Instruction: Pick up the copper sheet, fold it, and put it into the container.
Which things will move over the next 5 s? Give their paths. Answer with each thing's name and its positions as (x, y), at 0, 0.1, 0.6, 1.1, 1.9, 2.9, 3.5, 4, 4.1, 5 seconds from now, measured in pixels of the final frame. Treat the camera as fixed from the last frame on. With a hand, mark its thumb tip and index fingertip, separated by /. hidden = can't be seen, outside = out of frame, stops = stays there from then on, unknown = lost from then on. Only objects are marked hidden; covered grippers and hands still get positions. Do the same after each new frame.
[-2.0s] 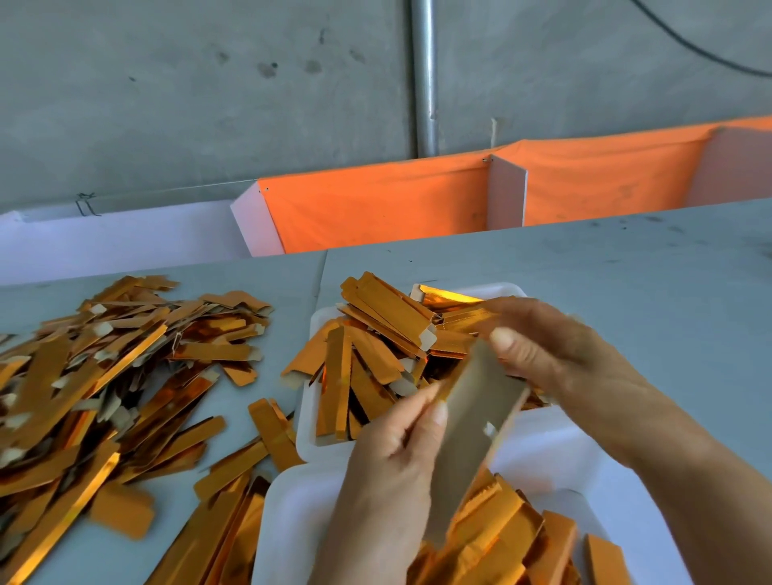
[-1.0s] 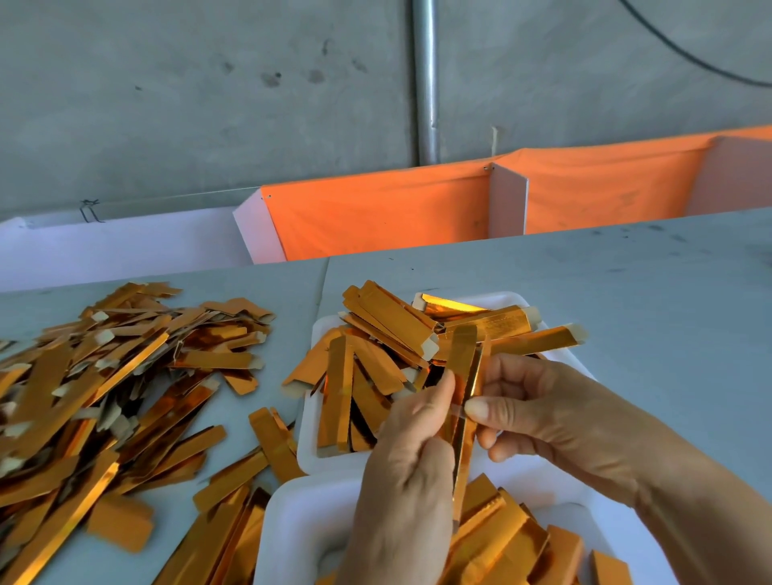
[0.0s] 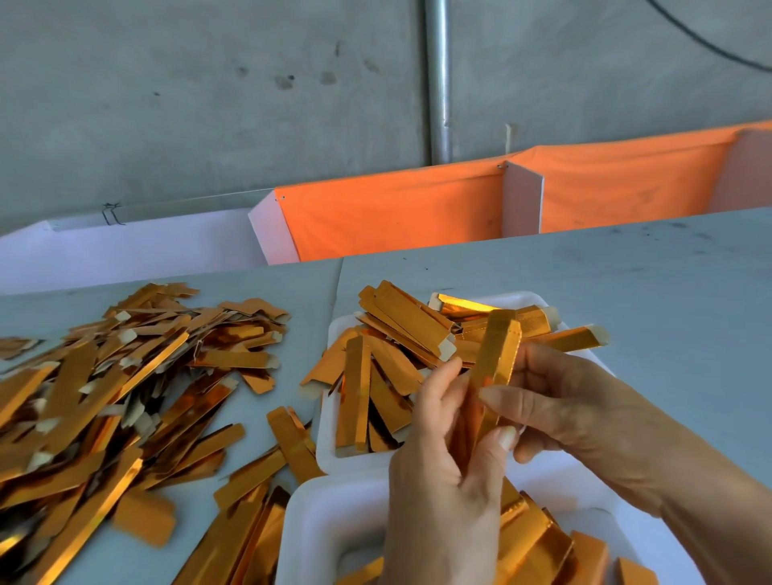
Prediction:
copper foil cardboard sheet: (487, 398) (492, 396) (496, 402) (503, 403) (510, 401) (477, 413) (482, 409) (502, 425) (513, 428) (494, 405)
left hand: (513, 428)/(483, 352) (518, 425)/(493, 354) (514, 430)/(516, 374) (513, 433)/(505, 371) (490, 417)/(513, 391) (499, 432)/(492, 379) (511, 440)/(499, 380) (528, 470)/(470, 361) (532, 473)/(469, 359) (501, 418)/(486, 375)
right hand: (485, 399)/(466, 384) (487, 399)/(467, 385) (538, 377)/(490, 321) (513, 395)/(487, 320) (501, 407)/(472, 341) (493, 436)/(468, 414) (478, 424)/(466, 409) (512, 339)/(488, 386) (528, 328)/(493, 359) (564, 384)/(542, 390)

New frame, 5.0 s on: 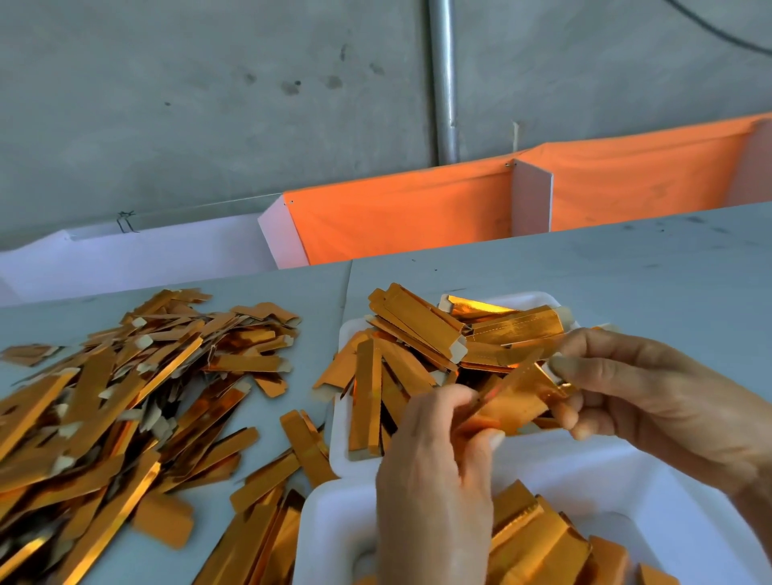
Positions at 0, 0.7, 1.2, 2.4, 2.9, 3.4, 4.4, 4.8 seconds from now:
copper foil cardboard sheet: (507, 408) (498, 421) (504, 447) (496, 426) (486, 429) (484, 433) (465, 411) (464, 429)
left hand: (514, 421)/(498, 377) (547, 442)/(526, 391) (481, 433)/(499, 419) (516, 439)/(505, 393) (512, 425)/(521, 405) (505, 441)/(515, 414) (489, 429)/(488, 356) (474, 423)/(478, 373)
right hand: (577, 386)/(555, 392) (543, 397)/(527, 385) (556, 391)/(541, 394) (530, 435)/(506, 420) (525, 434)/(496, 414) (511, 429)/(500, 403) (483, 431)/(492, 436) (490, 429)/(488, 430)

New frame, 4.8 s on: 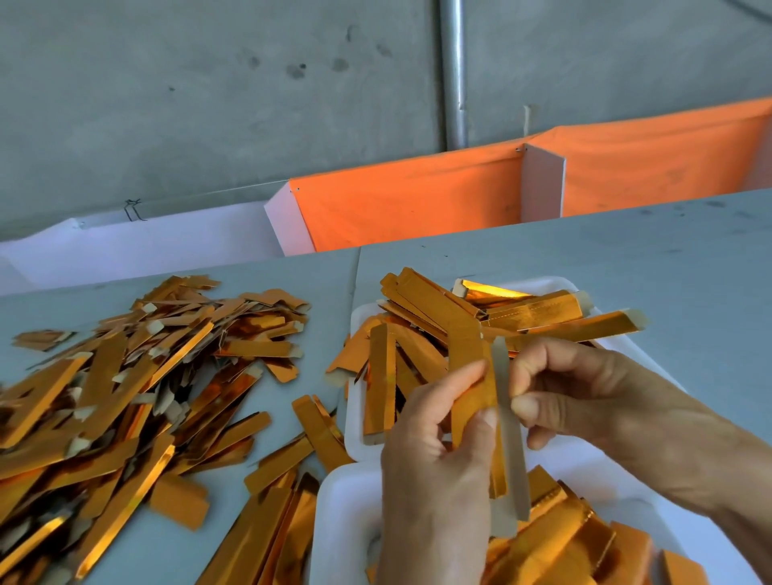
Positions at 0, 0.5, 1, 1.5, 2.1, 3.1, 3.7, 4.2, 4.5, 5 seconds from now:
copper foil cardboard sheet: (489, 413) (492, 419) (520, 422) (510, 419) (526, 431) (527, 405) (532, 394) (518, 398) (514, 397) (515, 406)
left hand: (497, 407)/(503, 356) (490, 417)/(514, 359) (558, 450)/(532, 355) (560, 432)/(548, 371) (570, 464)/(541, 358) (576, 446)/(523, 339) (552, 501)/(540, 406) (530, 416)/(542, 356) (528, 422)/(547, 361) (528, 431)/(544, 369)
right hand: (517, 412)/(516, 413) (493, 420)/(486, 407) (498, 367)/(479, 381) (513, 442)/(482, 389) (551, 348)/(537, 364) (559, 374)/(570, 381) (555, 385)/(546, 390) (583, 383)/(551, 363) (592, 380)/(537, 338) (576, 398)/(555, 373)

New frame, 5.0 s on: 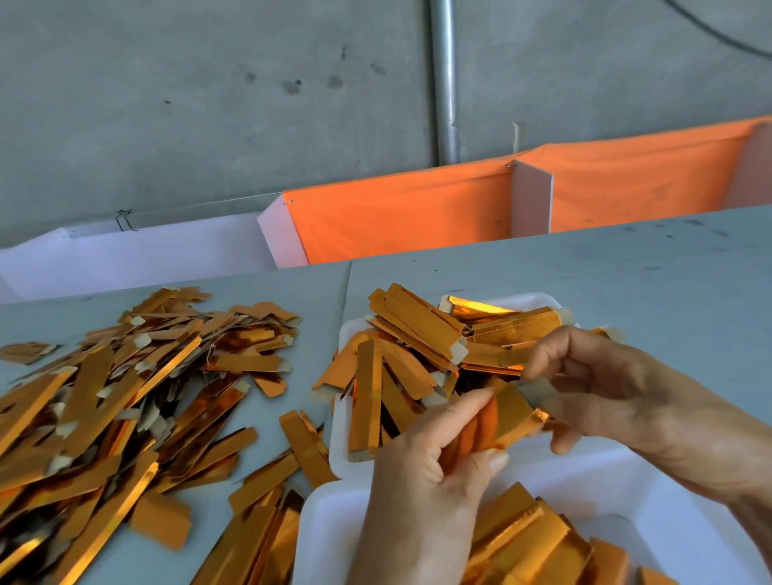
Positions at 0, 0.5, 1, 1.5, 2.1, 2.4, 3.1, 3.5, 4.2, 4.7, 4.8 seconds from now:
copper foil cardboard sheet: (492, 425) (494, 433) (489, 428) (490, 430) (501, 433) (501, 433) (513, 430) (519, 439) (498, 405) (480, 418) (489, 417)
left hand: (505, 449)/(519, 388) (506, 455)/(525, 396) (500, 449)/(514, 383) (498, 448)/(521, 383) (500, 450)/(523, 385) (502, 454)/(532, 393) (503, 450)/(537, 375) (521, 465)/(552, 382) (515, 466)/(534, 375) (452, 414)/(477, 367) (455, 414)/(483, 358)
right hand: (549, 417)/(530, 392) (538, 420)/(542, 415) (538, 397)/(500, 390) (540, 427)/(516, 406) (533, 422)/(520, 408) (541, 423)/(521, 405) (534, 411)/(519, 406) (549, 415)/(532, 398) (521, 429)/(473, 374) (497, 373)/(500, 391) (514, 379)/(518, 374)

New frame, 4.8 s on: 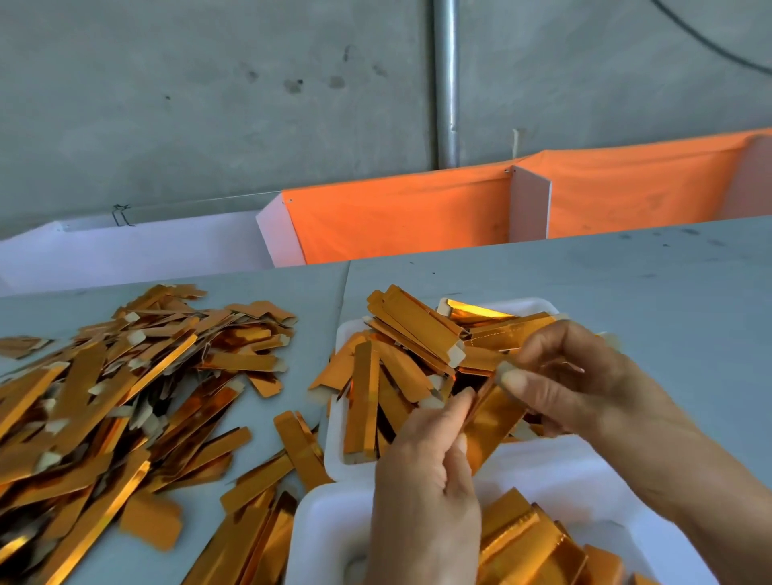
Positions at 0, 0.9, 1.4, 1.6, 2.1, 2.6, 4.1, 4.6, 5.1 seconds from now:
copper foil cardboard sheet: (487, 422) (495, 438) (489, 436) (490, 443) (492, 453) (485, 451) (472, 444) (469, 444) (466, 445)
left hand: (453, 418)/(482, 363) (472, 434)/(491, 411) (516, 449)/(512, 415) (517, 457)/(526, 414) (535, 479)/(536, 401) (537, 486)/(537, 406) (508, 459)/(511, 394) (508, 462)/(510, 404) (511, 456)/(491, 402)
right hand: (513, 384)/(517, 379) (501, 411)/(487, 416) (530, 378)/(520, 405) (531, 400)/(513, 404) (547, 435)/(530, 431) (532, 437)/(514, 427) (519, 447)/(503, 427) (505, 435)/(489, 415) (499, 441)/(490, 421)

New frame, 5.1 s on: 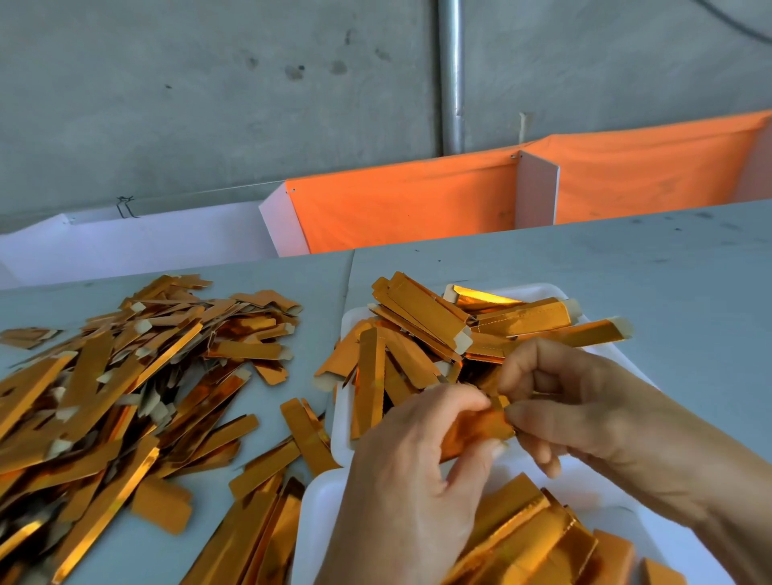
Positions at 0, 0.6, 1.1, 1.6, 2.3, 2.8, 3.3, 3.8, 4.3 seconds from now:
copper foil cardboard sheet: (475, 429) (486, 427) (467, 427) (465, 429) (444, 408) (443, 407) (458, 414) (479, 428) (478, 427)
left hand: (521, 441)/(501, 386) (521, 437)/(523, 402) (516, 432)/(510, 401) (523, 430)/(515, 409) (500, 412)/(484, 392) (498, 407)/(483, 387) (510, 414)/(501, 398) (540, 436)/(528, 415) (528, 431)/(520, 415)
right hand: (509, 425)/(500, 405) (538, 404)/(508, 389) (522, 400)/(494, 395) (526, 411)/(491, 397) (539, 397)/(519, 380) (483, 393)/(482, 373) (511, 359)/(509, 376) (514, 401)/(531, 395) (548, 411)/(518, 393)

